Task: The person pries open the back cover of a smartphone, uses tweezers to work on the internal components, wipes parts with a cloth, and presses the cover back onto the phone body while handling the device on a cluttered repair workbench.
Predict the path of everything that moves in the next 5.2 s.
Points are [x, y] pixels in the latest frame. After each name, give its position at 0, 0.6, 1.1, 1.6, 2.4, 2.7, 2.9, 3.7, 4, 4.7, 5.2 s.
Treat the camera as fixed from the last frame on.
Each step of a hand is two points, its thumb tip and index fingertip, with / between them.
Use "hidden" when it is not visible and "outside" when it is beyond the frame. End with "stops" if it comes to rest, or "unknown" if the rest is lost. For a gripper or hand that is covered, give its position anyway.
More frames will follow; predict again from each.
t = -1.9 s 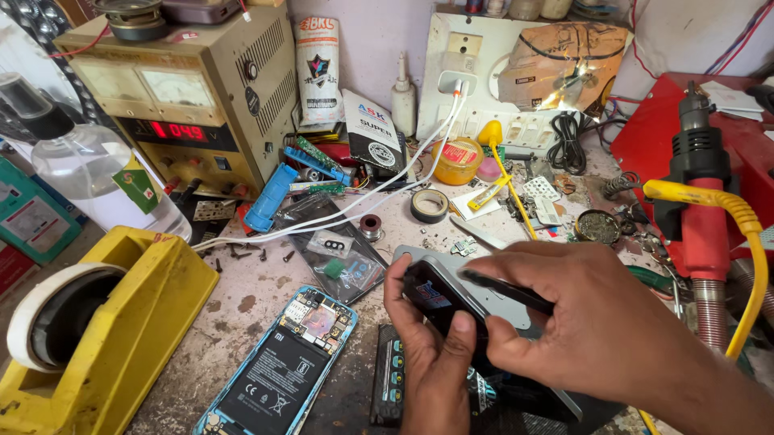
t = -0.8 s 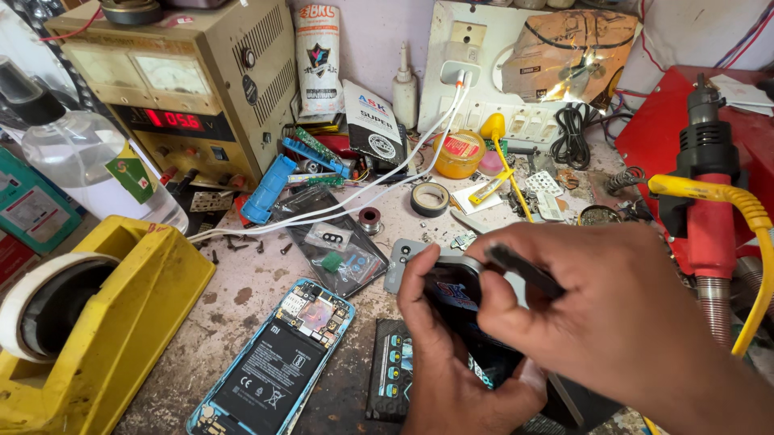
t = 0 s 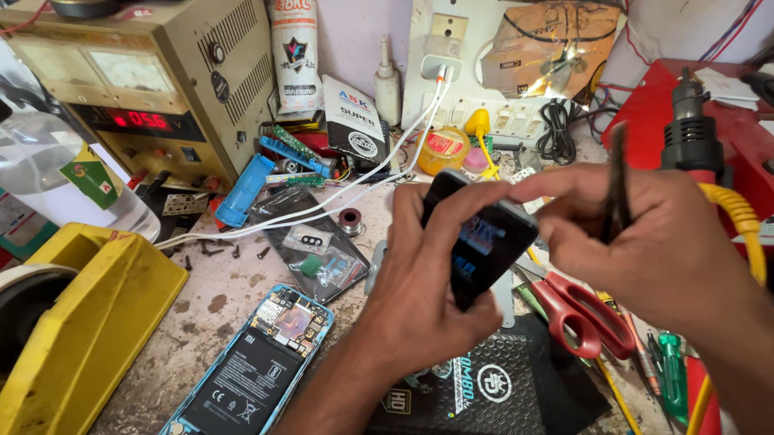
grey smartphone with open back: [478, 242] [461, 255] [459, 252] [473, 288] [474, 306] [453, 286] [454, 281] [472, 268] [469, 262] [482, 311] [491, 308]
metal tweezers: [617, 184] [584, 226] [594, 225] [575, 302] [589, 263] [545, 290] [534, 299] [505, 294] [499, 328] [587, 210] [547, 205]
grey and black motherboard cover plate: hidden hidden hidden hidden hidden hidden hidden [435, 231] [441, 237] [447, 248] hidden
left hand: [480, 296]/[495, 177] [446, 300]/[460, 182] [458, 306]/[435, 170] [521, 320]/[448, 230] [495, 319]/[434, 221] [453, 277]/[397, 206] [464, 281]/[398, 208] [463, 296]/[434, 187] [453, 311]/[432, 187] [455, 307]/[441, 207] [472, 293]/[440, 209]
right hand: [551, 231]/[528, 203] [534, 274]/[511, 255] [529, 268]/[509, 244] [524, 303]/[508, 249] [508, 289]/[484, 259] [493, 327]/[486, 289] [493, 323]/[482, 288] [488, 307]/[496, 277] [491, 330]/[495, 298] [625, 154]/[544, 194] [540, 204]/[521, 204]

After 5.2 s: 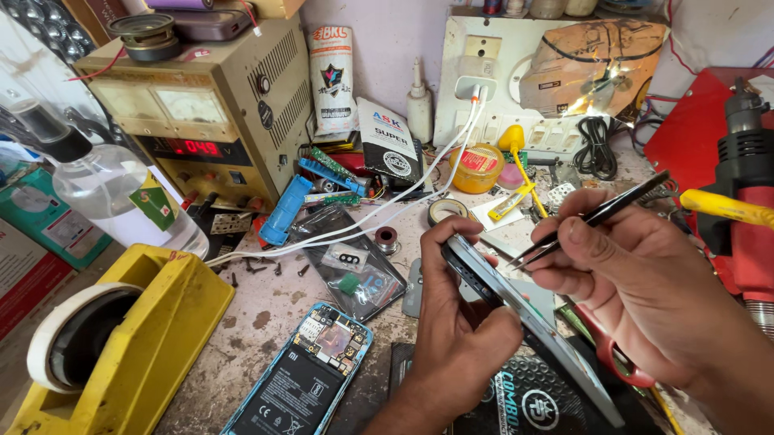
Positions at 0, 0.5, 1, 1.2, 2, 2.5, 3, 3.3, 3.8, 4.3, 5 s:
grey smartphone with open back: [532, 329] [532, 316] [538, 324] [540, 324] [513, 358] [496, 362] [528, 362] [530, 346] [534, 334] [534, 333] [542, 331]
metal tweezers: [589, 221] [591, 214] [563, 215] [560, 218] [632, 189] [612, 247] [609, 263] [621, 241] [613, 232] [616, 230] [624, 226]
grey and black motherboard cover plate: hidden hidden hidden hidden [501, 289] [497, 297] [523, 310] [523, 298] hidden hidden hidden
left hand: [512, 313]/[476, 226] [531, 307]/[473, 226] [528, 304]/[474, 227] [528, 307]/[477, 228] [452, 342]/[498, 214] [427, 340]/[507, 222] [465, 361]/[531, 252] [505, 352]/[522, 246] [517, 341]/[521, 238] [524, 337]/[523, 243] [535, 338]/[527, 239]
right hand: [581, 221]/[560, 220] [590, 215]/[570, 215] [556, 241]/[547, 223] [553, 247]/[545, 228] [618, 217]/[596, 190] [584, 269]/[594, 246] [565, 295]/[562, 320] [591, 256]/[592, 251] [605, 234]/[588, 230] [605, 233]/[591, 229] [609, 239]/[597, 230]

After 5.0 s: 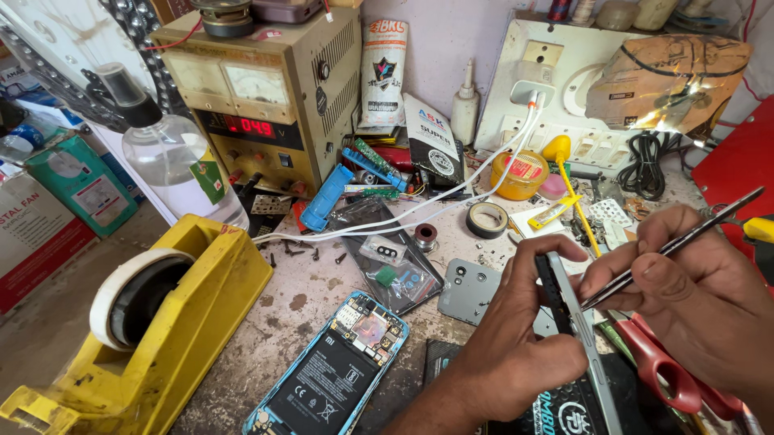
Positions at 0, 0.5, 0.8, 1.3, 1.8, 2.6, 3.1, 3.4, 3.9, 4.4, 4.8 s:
grey smartphone with open back: [580, 344] [573, 361] [546, 358] [551, 317] [556, 311] [542, 287] [494, 263] [480, 273] [483, 270] [487, 274] [493, 278]
metal tweezers: [671, 248] [681, 234] [713, 223] [663, 252] [634, 276] [627, 250] [634, 305] [586, 308] [548, 306] [549, 294] [580, 295]
grey and black motherboard cover plate: hidden [571, 306] [549, 301] hidden hidden hidden hidden hidden hidden hidden [551, 308]
left hand: [574, 351]/[570, 251] [530, 366]/[574, 243] [488, 343]/[547, 232] [540, 375]/[547, 225] [526, 350]/[607, 272] [526, 325]/[507, 208] [477, 248]/[411, 205] [492, 242]/[403, 214] [524, 279]/[414, 200] [526, 291]/[408, 201] [534, 312]/[411, 197]
right hand: [654, 260]/[640, 250] [697, 234]/[660, 222] [721, 207]/[691, 211] [622, 291]/[581, 271] [587, 312]/[567, 247] [596, 276]/[578, 234] [581, 298]/[579, 261] [573, 309]/[564, 283] [558, 335]/[548, 312] [561, 325]/[533, 290] [570, 331]/[550, 305]

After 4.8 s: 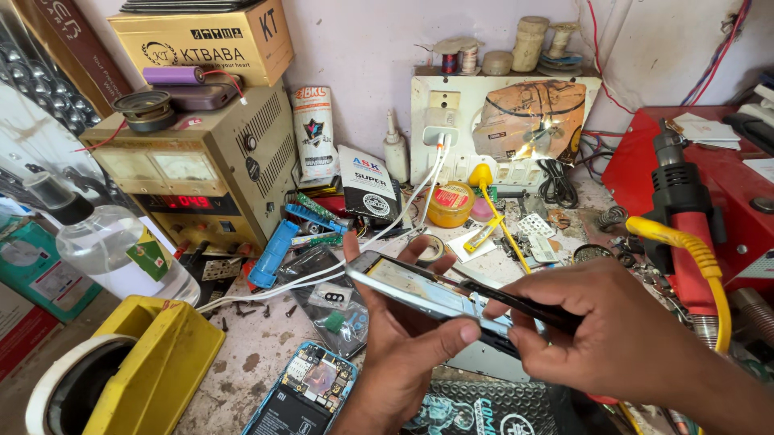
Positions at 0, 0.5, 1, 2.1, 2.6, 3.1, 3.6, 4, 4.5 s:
grey smartphone with open back: [438, 302] [423, 305] [422, 298] [418, 307] [438, 340] [439, 344] [442, 346] stops
metal tweezers: [520, 304] [544, 295] [551, 261] [642, 293] [630, 295] [619, 298] [620, 298] [606, 298] [596, 298]
grey and black motherboard cover plate: [493, 321] [495, 313] [491, 306] [488, 324] [500, 382] [503, 390] [508, 394] stops
left hand: [472, 329]/[355, 237] [453, 337]/[337, 235] [451, 336]/[326, 228] [443, 358]/[370, 220] [440, 404]/[406, 230] [430, 407]/[409, 229] [430, 408]/[416, 229] [437, 412]/[414, 230] [435, 413]/[413, 232]
right hand: [516, 340]/[496, 318] [532, 348]/[507, 289] [547, 316]/[532, 270] [611, 314]/[597, 287] [606, 316]/[594, 294] [619, 303]/[593, 293] [607, 311]/[580, 299] [594, 312]/[569, 302] [600, 299]/[573, 299]

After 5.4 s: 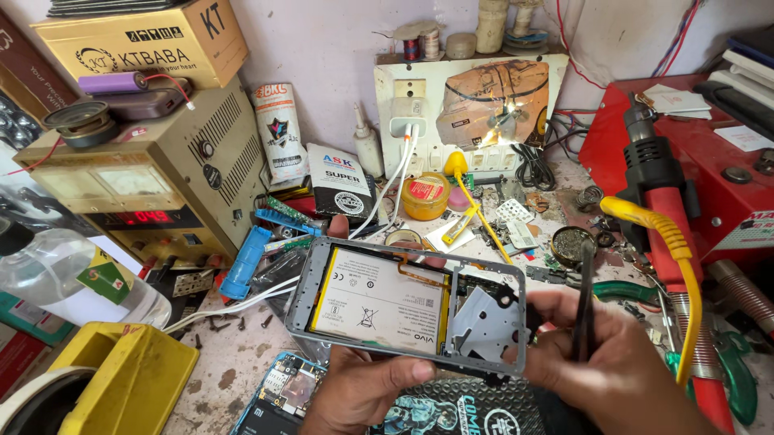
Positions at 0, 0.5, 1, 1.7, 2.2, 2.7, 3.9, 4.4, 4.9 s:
grey smartphone with open back: [409, 308] [408, 322] [400, 320] [391, 313] [401, 318] [406, 330] [410, 329] [417, 323] [423, 314]
metal tweezers: [584, 302] [593, 291] [595, 285] [595, 308] [593, 297] [590, 320] [576, 338] [561, 343] [542, 370]
grey and black motherboard cover plate: [486, 326] [496, 346] [512, 358] [484, 327] [485, 328] [491, 348] [488, 352] [478, 343] [480, 340]
left hand: [428, 366]/[364, 250] [427, 388]/[349, 240] [423, 379]/[346, 222] [415, 379]/[344, 226] [428, 386]/[360, 230] [426, 398]/[373, 238] [424, 400]/[381, 240] [432, 375]/[388, 250] [457, 333]/[433, 277]
right hand: [517, 364]/[513, 312] [541, 344]/[534, 301] [552, 342]/[538, 295] [546, 374]/[529, 292] [531, 394]/[519, 281] [530, 411]/[526, 302] [514, 403]/[517, 314] [504, 404]/[503, 299] [503, 391]/[501, 293]

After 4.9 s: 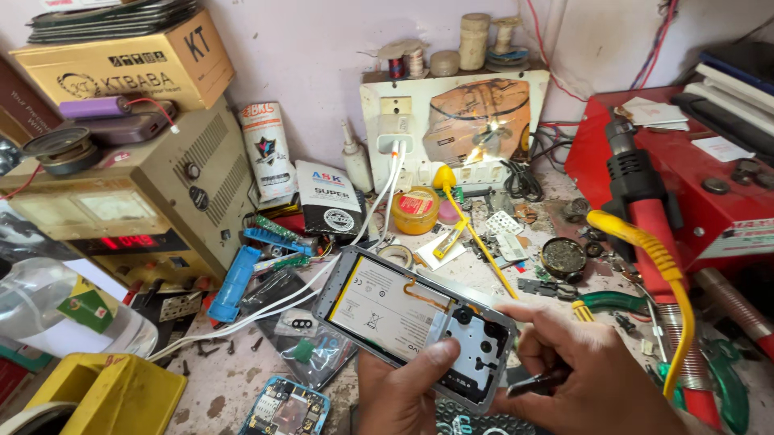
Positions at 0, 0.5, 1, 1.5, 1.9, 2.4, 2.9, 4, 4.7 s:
grey smartphone with open back: [417, 329] [411, 327] [422, 328] [434, 325] [434, 317] [437, 318] [439, 319] [421, 319] [437, 322]
metal tweezers: [538, 382] [580, 332] [564, 313] [560, 302] [571, 302] [574, 296] [586, 289] [565, 302] [573, 298]
grey and black motherboard cover plate: [475, 354] [470, 349] [479, 362] [487, 350] [493, 343] [497, 343] [499, 343] [481, 350] [493, 365]
left hand: [451, 348]/[426, 291] [446, 342]/[403, 288] [462, 348]/[418, 287] [432, 370]/[421, 293] [451, 378]/[432, 292] [465, 371]/[439, 298] [468, 372]/[435, 292] [456, 356]/[413, 292] [470, 358]/[407, 284]
right hand: [499, 405]/[495, 304] [521, 364]/[501, 296] [512, 324]/[502, 328] [514, 316]/[505, 327] [529, 311]/[516, 291] [546, 319]/[521, 299] [541, 314]/[520, 302] [516, 334]/[506, 319] [519, 332]/[514, 329]

